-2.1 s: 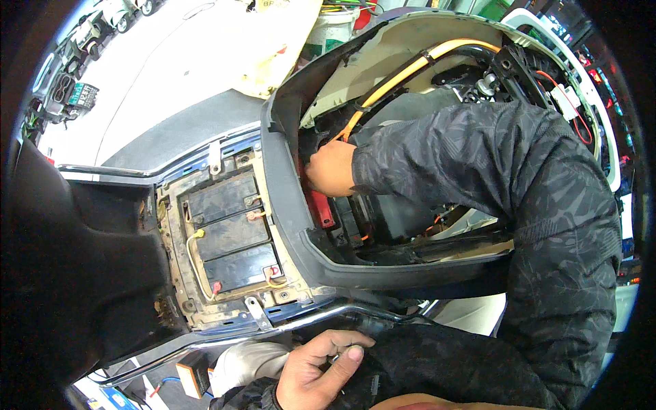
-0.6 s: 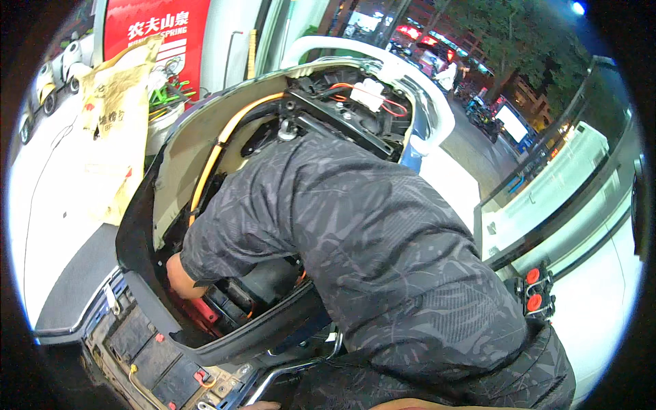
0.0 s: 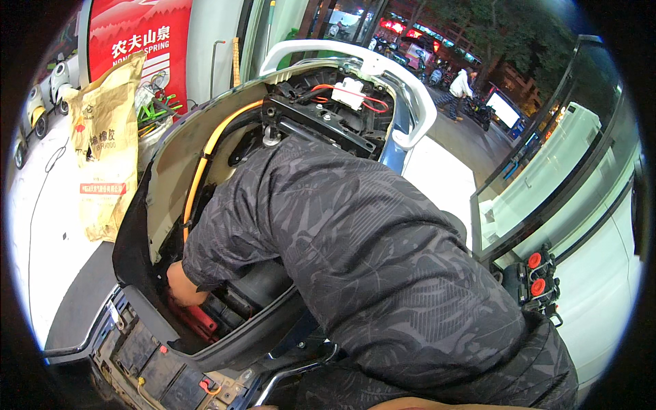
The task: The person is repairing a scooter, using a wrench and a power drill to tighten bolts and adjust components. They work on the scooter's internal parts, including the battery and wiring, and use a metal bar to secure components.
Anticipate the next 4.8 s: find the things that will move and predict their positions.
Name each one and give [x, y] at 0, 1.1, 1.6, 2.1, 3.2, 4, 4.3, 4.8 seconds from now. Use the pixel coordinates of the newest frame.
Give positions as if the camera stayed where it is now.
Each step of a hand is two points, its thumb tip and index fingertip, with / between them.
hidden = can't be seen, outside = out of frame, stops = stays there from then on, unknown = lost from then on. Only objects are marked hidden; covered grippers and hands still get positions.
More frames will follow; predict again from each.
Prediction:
small silver bolt: hidden hidden hidden hidden hidden outside [350, 402] [467, 295]
left hand: outside/[270, 407] outside/[278, 402] [275, 409]/[279, 401] outside/[270, 404] outside/[265, 406] outside/[171, 371] [325, 409]/[293, 348] [432, 324]/[427, 316]
right hand: [193, 298]/[191, 293] [200, 293]/[195, 289] [199, 294]/[195, 292] [195, 298]/[191, 298] [196, 297]/[194, 294] outside [355, 401]/[352, 396] [473, 299]/[463, 291]

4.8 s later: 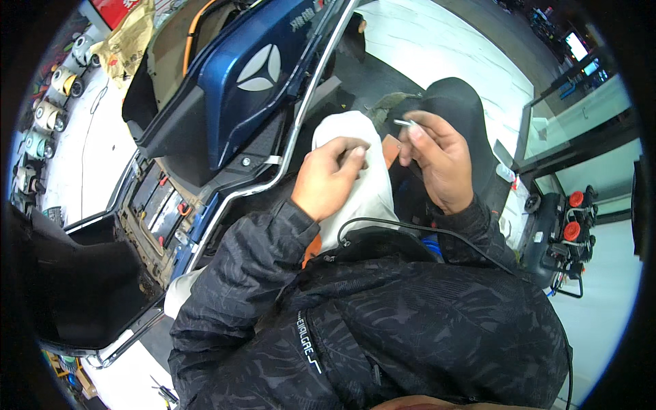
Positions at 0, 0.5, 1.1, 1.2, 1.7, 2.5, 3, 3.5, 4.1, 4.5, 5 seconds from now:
small silver bolt: [405, 123] [385, 70] hidden hidden hidden outside [154, 98] hidden hidden hidden hidden
left hand: [361, 154]/[365, 149] [256, 104]/[256, 94] [320, 268]/[314, 258] [324, 266]/[317, 257] [364, 261]/[360, 253] [161, 164]/[144, 144] [203, 184]/[179, 151] [197, 202]/[188, 178] [195, 198]/[183, 173] stops
right hand: [413, 130]/[402, 119] [397, 82]/[387, 67] [325, 227]/[324, 226] [331, 222]/[331, 220] [373, 203]/[373, 202] outside [162, 90]/[161, 92] [186, 144]/[188, 145] [199, 153]/[197, 155] stops

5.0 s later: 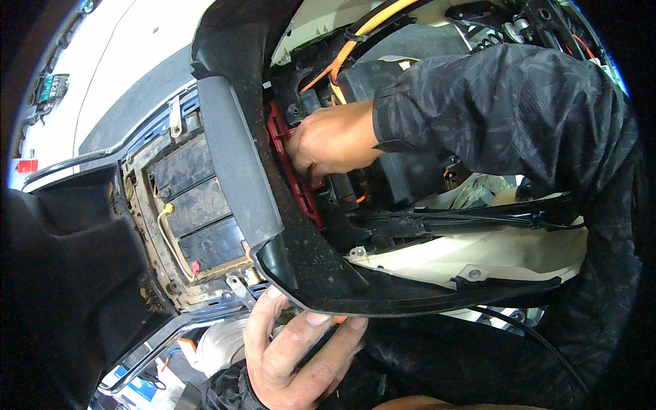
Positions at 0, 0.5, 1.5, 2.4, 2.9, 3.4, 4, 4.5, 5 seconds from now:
cordless impact wrench: [369, 284] [369, 284] [369, 284] [369, 284] [369, 284] [369, 284] [369, 284] [369, 284] [382, 280]
left hand: [342, 342]/[354, 330] [342, 337]/[358, 326] [339, 340]/[357, 323] [344, 347]/[354, 327] [354, 340]/[354, 314] [350, 339]/[352, 313] [346, 334]/[351, 311] [310, 368]/[303, 343] [368, 312]/[375, 281]
right hand: [318, 178]/[316, 171] [329, 173]/[323, 170] [342, 186]/[336, 175] [336, 179]/[332, 170] [338, 180]/[336, 171] [338, 178]/[335, 170] [336, 152]/[342, 138] [557, 379]/[565, 336] [387, 286]/[385, 250]

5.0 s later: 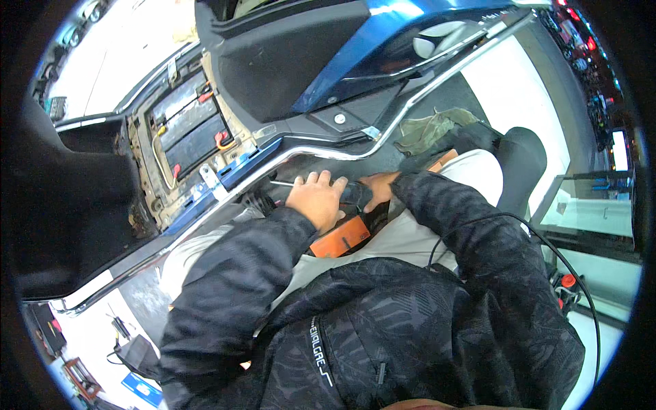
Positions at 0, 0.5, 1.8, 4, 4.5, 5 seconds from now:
cordless impact wrench: [354, 194] [324, 187] [432, 122] outside [266, 8] [261, 9]
left hand: [340, 216]/[340, 181] [335, 205]/[320, 176] [532, 234]/[510, 36] outside outside outside
right hand: [366, 211]/[359, 181] [332, 202]/[324, 181] [460, 197]/[465, 151] [294, 9]/[288, 4] [281, 15]/[271, 5] [276, 17]/[271, 7]

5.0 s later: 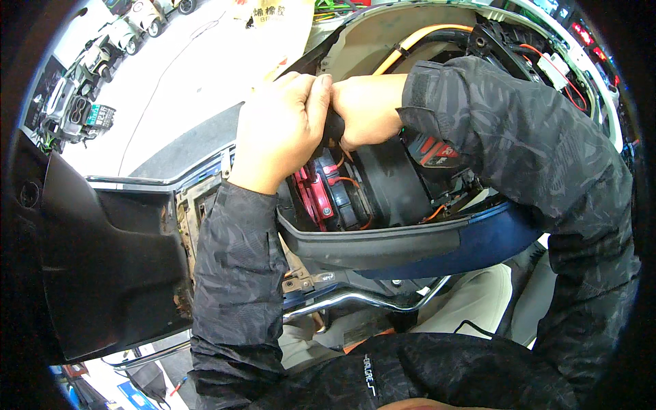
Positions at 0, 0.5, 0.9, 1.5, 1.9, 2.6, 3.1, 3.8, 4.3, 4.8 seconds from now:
cordless impact wrench: [333, 127] [332, 129] [333, 129] [335, 128] [334, 116] [341, 125] [348, 126] [354, 154] [354, 159] [323, 154]
left hand: [330, 84]/[319, 89] [323, 84]/[313, 95] [324, 85]/[314, 96] [327, 86]/[316, 98] [332, 82]/[315, 76] [342, 88]/[342, 111] [348, 82]/[344, 114] [352, 107]/[356, 134] [362, 108]/[357, 138] [350, 117]/[336, 137]
right hand: [350, 146]/[344, 124] [349, 147]/[347, 127] [349, 147]/[344, 127] [353, 144]/[345, 124] [365, 148]/[365, 132] [374, 145]/[360, 126] [383, 146]/[372, 122] [390, 164]/[372, 140] [393, 168]/[378, 144] [366, 171]/[346, 151]

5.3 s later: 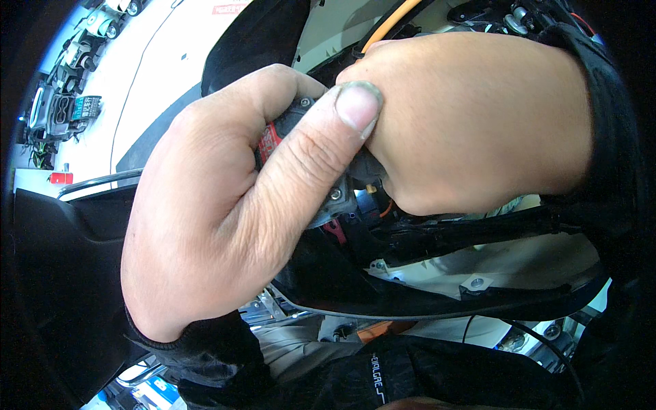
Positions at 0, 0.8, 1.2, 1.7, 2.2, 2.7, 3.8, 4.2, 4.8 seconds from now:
cordless impact wrench: [328, 174] [335, 183] [340, 189] [335, 195] [348, 193] [350, 190] [368, 131] [386, 105] hidden
left hand: [369, 96]/[352, 119] [355, 130]/[331, 122] [349, 131]/[332, 125] [359, 100]/[351, 143] [360, 105]/[346, 149] [362, 88]/[352, 137] [377, 57]/[383, 110] [387, 3]/[381, 93] unknown
right hand: [425, 196]/[402, 178] [426, 186]/[383, 156] [418, 181]/[369, 129] [408, 150]/[372, 122] [408, 83]/[370, 110] [417, 121]/[394, 104] [422, 157]/[382, 121] [444, 130]/[419, 77] unknown

